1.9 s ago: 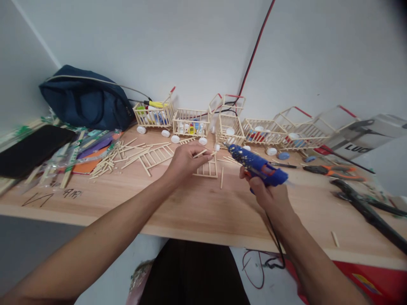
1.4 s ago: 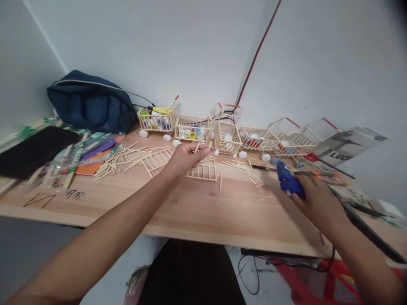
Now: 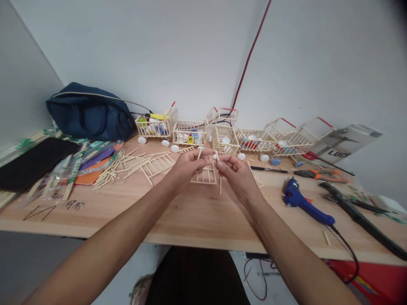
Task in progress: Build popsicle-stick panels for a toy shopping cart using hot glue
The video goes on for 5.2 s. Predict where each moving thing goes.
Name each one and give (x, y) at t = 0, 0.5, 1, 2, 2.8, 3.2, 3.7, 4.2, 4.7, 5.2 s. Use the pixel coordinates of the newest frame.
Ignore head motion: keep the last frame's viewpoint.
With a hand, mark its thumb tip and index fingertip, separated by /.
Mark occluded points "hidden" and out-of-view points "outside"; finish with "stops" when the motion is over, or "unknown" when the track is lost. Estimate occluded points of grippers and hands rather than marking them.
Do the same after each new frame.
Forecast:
short wooden stick: (200, 154) (208, 154) (211, 157) stops
left hand: (213, 161)/(215, 155) (212, 156)/(211, 159) (215, 160)/(208, 157) (215, 162)/(209, 161) stops
right hand: (217, 163)/(218, 162) (225, 162)/(226, 164) (220, 165)/(222, 169) stops

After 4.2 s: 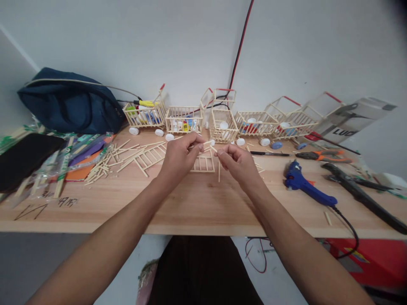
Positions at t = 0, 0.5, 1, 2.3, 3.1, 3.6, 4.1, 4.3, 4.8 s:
left hand: (201, 147)/(205, 148) (202, 150)/(206, 149) (207, 150)/(206, 151) (206, 154)/(207, 155) (207, 152)/(206, 152) (206, 155)/(206, 155) stops

